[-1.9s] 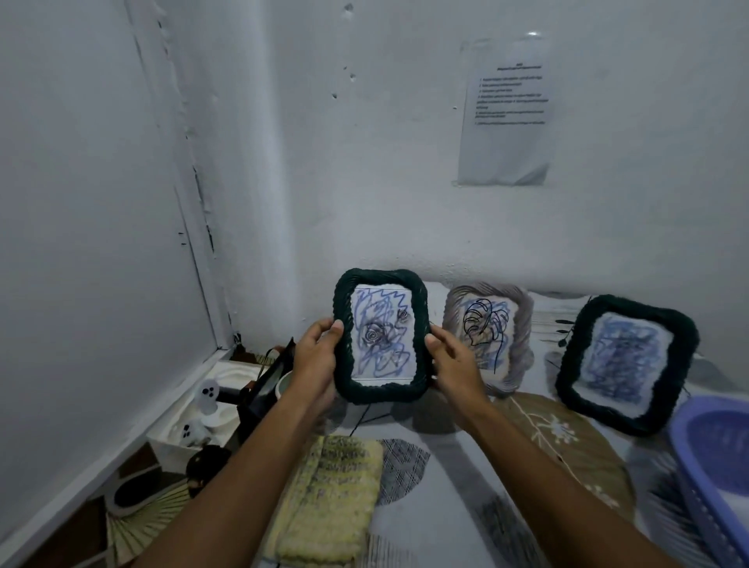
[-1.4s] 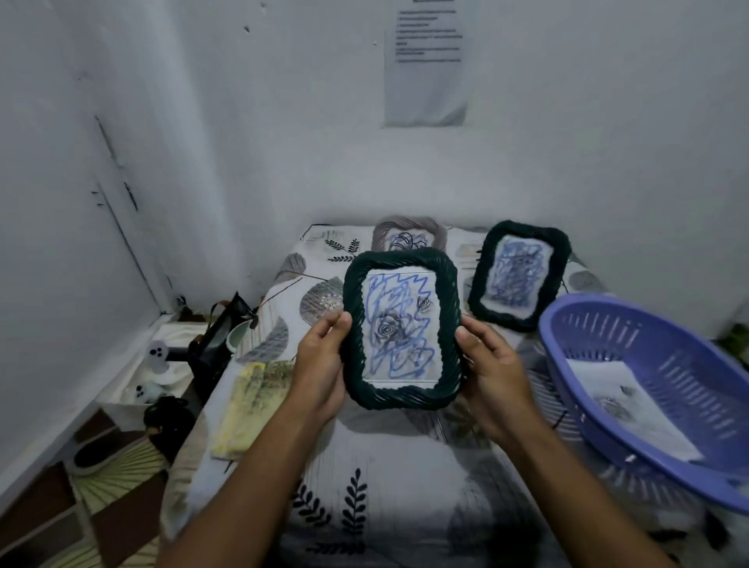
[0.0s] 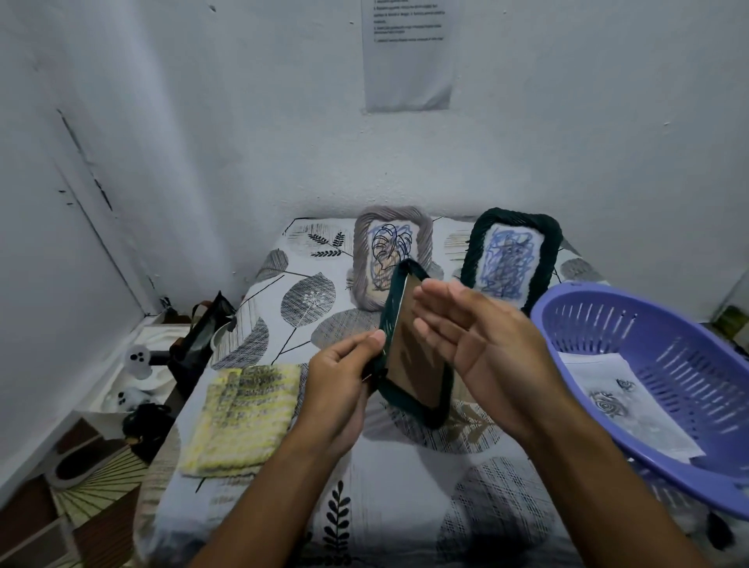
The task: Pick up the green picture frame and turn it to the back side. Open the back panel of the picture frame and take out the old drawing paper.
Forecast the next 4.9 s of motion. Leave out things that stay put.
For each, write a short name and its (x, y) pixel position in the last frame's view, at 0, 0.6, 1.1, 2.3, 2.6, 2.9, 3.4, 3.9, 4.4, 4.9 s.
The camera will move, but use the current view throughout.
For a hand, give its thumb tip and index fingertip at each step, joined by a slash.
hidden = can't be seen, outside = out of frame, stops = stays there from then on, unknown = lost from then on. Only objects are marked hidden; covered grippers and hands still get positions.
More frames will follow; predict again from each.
dark green picture frame: (412, 343) (397, 324) (413, 363) (402, 418) (404, 419) (404, 420) (402, 428) stops
brown cardboard back panel: (418, 345) (397, 322) (413, 358) (402, 413) (402, 415) (403, 418) (402, 424) stops
left hand: (383, 338)/(392, 338) (342, 333)/(359, 331) (357, 372)/(369, 364) (400, 429)/(390, 361) (398, 463)/(395, 382) (402, 471)/(397, 386) (391, 383)/(375, 377) (374, 359)/(362, 365) (372, 361)/(363, 361) (368, 363)/(361, 359)
right hand: (453, 287)/(423, 285) (452, 310)/(458, 292) (459, 349)/(456, 339) (412, 426)/(414, 369) (416, 459)/(412, 376) (419, 466)/(413, 379) (419, 402)/(421, 364) (423, 360)/(435, 368) (425, 363)/(432, 367) (432, 364)/(433, 359)

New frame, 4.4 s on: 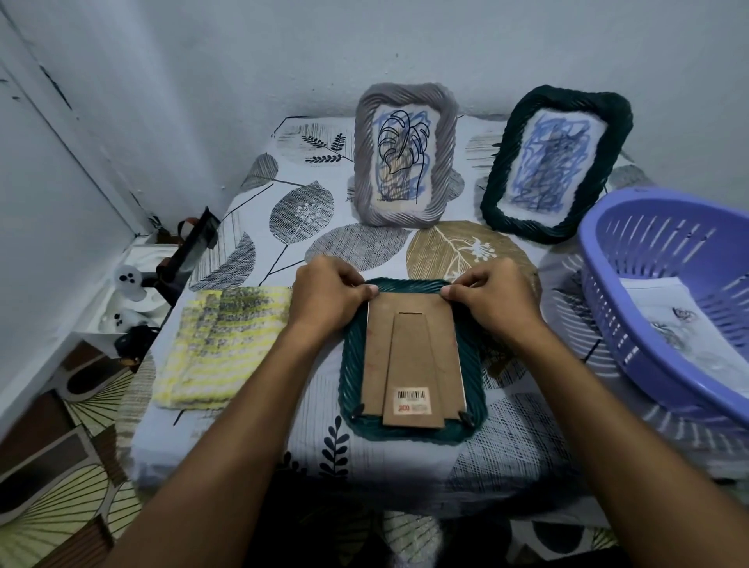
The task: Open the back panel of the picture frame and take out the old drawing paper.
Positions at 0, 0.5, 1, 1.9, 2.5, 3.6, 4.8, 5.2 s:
left hand: (377, 284)/(366, 284) (372, 286)/(363, 282) (368, 287)/(362, 284) (372, 412)/(348, 354) (368, 403)/(349, 357) (364, 396)/(348, 356) (360, 400)/(348, 355) (359, 385)/(344, 355)
right hand: (440, 286)/(448, 292) (449, 288)/(449, 282) (453, 286)/(449, 281) (454, 416)/(474, 385) (453, 404)/(474, 373) (462, 400)/(473, 365) (471, 404)/(474, 365) (470, 398)/(478, 369)

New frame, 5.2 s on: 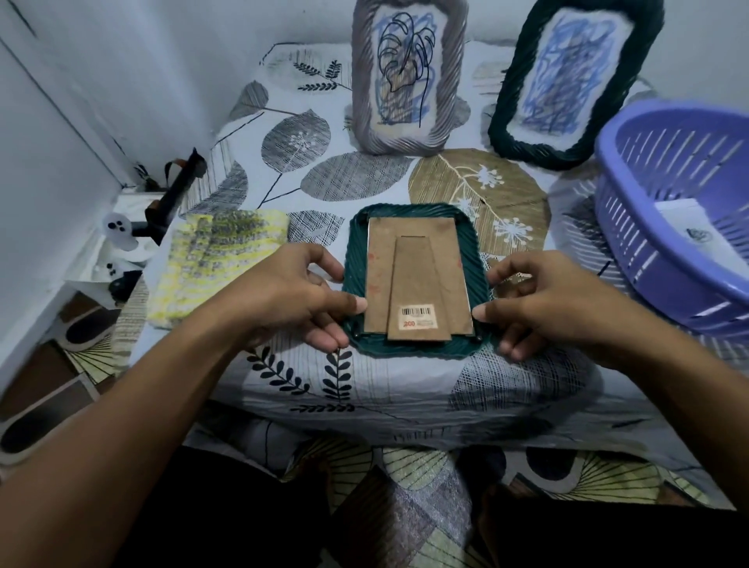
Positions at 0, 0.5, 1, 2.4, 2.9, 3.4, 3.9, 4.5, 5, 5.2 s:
dark green picture frame: (415, 279) (414, 281) (396, 286) (397, 283) (397, 283) (396, 284) (386, 289) (358, 291) stops
brown cardboard back panel: (415, 276) (414, 277) (396, 283) (395, 290) (395, 290) (397, 280) (387, 286) (361, 286) stops
folded yellow cloth: (219, 266) (219, 266) (219, 266) (232, 235) (232, 220) stops
left hand: (361, 305)/(345, 278) (348, 269)/(343, 257) (335, 272)/(323, 262) (199, 240)/(178, 224) (208, 198)/(179, 183) (330, 286)/(318, 272) (314, 292)/(310, 273) (294, 293)/(282, 272) (363, 321)/(353, 264) (363, 293)/(351, 253)
right hand: (475, 316)/(484, 288) (472, 274)/(477, 264) (453, 278)/(459, 267) (255, 226)/(261, 202) (290, 211)/(301, 193) (463, 267)/(466, 253) (453, 280)/(448, 267) (415, 277)/(422, 259) (393, 270)/(384, 275) (391, 268)/(382, 274)

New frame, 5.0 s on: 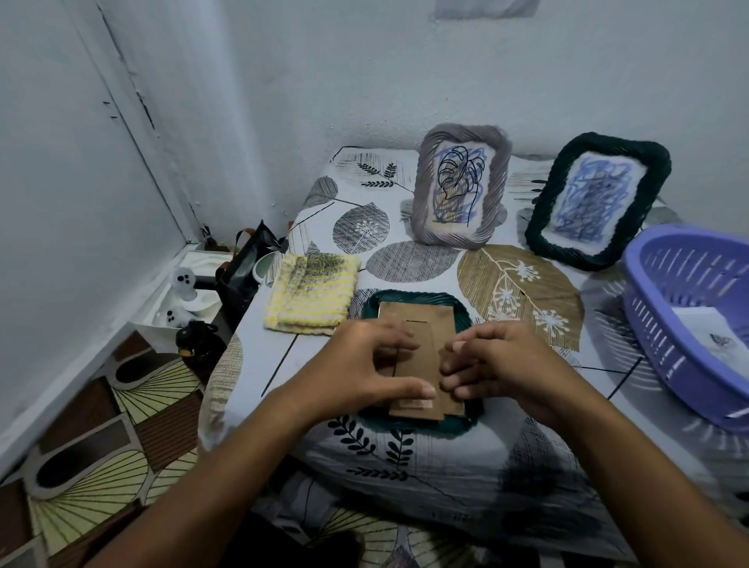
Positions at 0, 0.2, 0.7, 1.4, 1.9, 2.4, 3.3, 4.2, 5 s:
brown cardboard back panel: (419, 357) (420, 357) (420, 357) (443, 320) (503, 321) (536, 356) (530, 364) (530, 376) (530, 376)
old drawing paper: hidden hidden hidden (444, 365) (444, 365) (444, 365) (444, 365) (444, 365) (425, 356)
left hand: (434, 392)/(421, 342) (437, 369)/(421, 333) (418, 335)/(410, 323) (408, 313)/(411, 302) (467, 309)/(469, 301) (539, 398)/(522, 321) (534, 419)/(526, 335) (462, 388)/(445, 324) (424, 403)/(414, 356)
right hand: (453, 349)/(445, 353) (452, 347)/(443, 351) (428, 358)/(421, 355) (475, 322)/(459, 314) (528, 340)/(516, 299) (545, 369)/(548, 333) (535, 374)/(548, 361) (512, 335)/(513, 327) (467, 346)/(464, 330)

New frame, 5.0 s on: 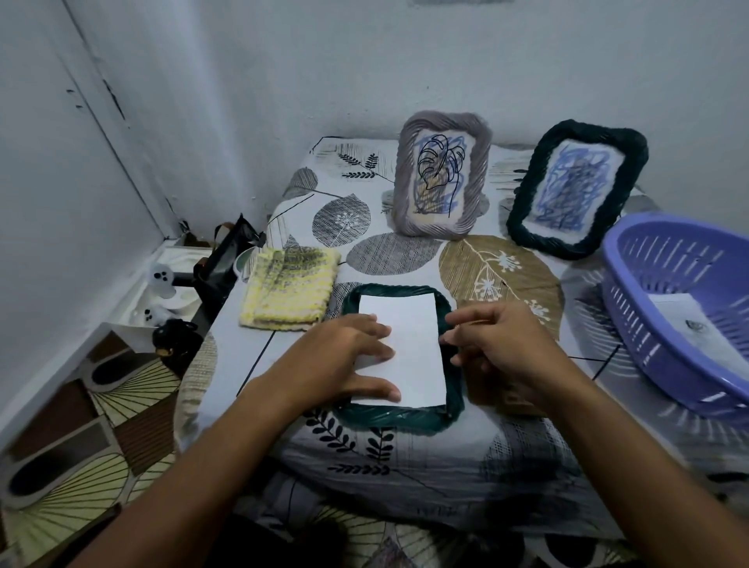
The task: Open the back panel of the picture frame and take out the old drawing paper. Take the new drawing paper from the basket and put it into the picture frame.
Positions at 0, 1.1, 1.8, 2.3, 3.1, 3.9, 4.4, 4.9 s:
old drawing paper: (401, 350) (482, 302) (578, 324) (612, 335) (618, 350) (608, 354) stops
new drawing paper with dark sketch: (698, 333) (698, 333) (698, 333) (698, 333) (698, 333) (706, 342) (705, 341) outside
left hand: (403, 398)/(395, 350) (439, 290)/(444, 285) (545, 318)/(539, 306) (591, 327)/(578, 315) (590, 334)/(577, 325) (656, 301)/(631, 300) (653, 306)/(634, 303) (661, 259)/(641, 254)
right hand: (447, 338)/(445, 322) (521, 304)/(512, 293) (626, 333)/(628, 316) (655, 322)/(651, 313) (632, 332)/(632, 310) (690, 346)/(744, 333) (709, 340)/(740, 339) outside

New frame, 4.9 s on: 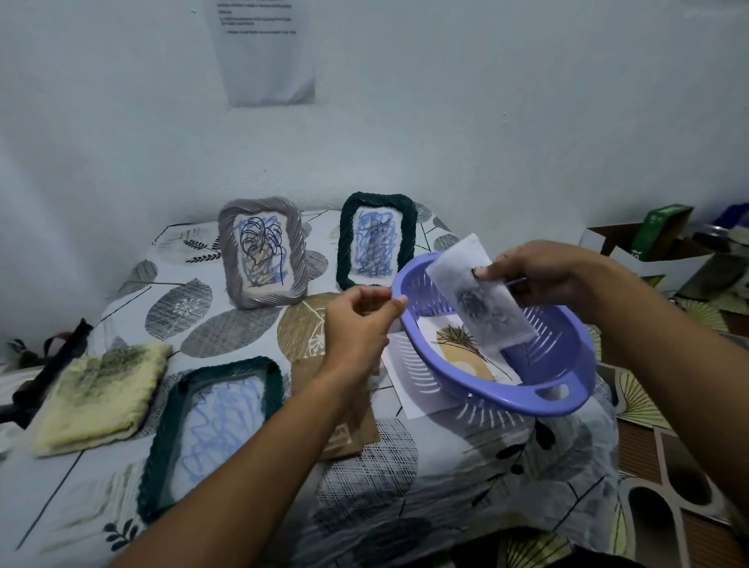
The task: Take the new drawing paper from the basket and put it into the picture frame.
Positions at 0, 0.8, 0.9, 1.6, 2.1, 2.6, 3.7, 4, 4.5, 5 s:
new drawing paper with dark sketch: (481, 294) (351, 302) (319, 279) (190, 381) (177, 415) (180, 439) stops
left hand: (402, 296)/(393, 295) (361, 248)/(370, 261) (345, 261)/(351, 263) (205, 367)/(219, 354) (174, 419)/(175, 400) (178, 441)/(165, 409) (177, 490)/(198, 403) (181, 495)/(202, 405) (183, 495)/(204, 400) (185, 488)/(205, 401)
right hand: (476, 280)/(481, 283) (370, 209)/(357, 257) (358, 210)/(343, 262) (261, 364)/(264, 358) (251, 393)/(251, 386) (252, 414)/(256, 408) (228, 470)/(234, 386) (230, 472)/(235, 393) stops

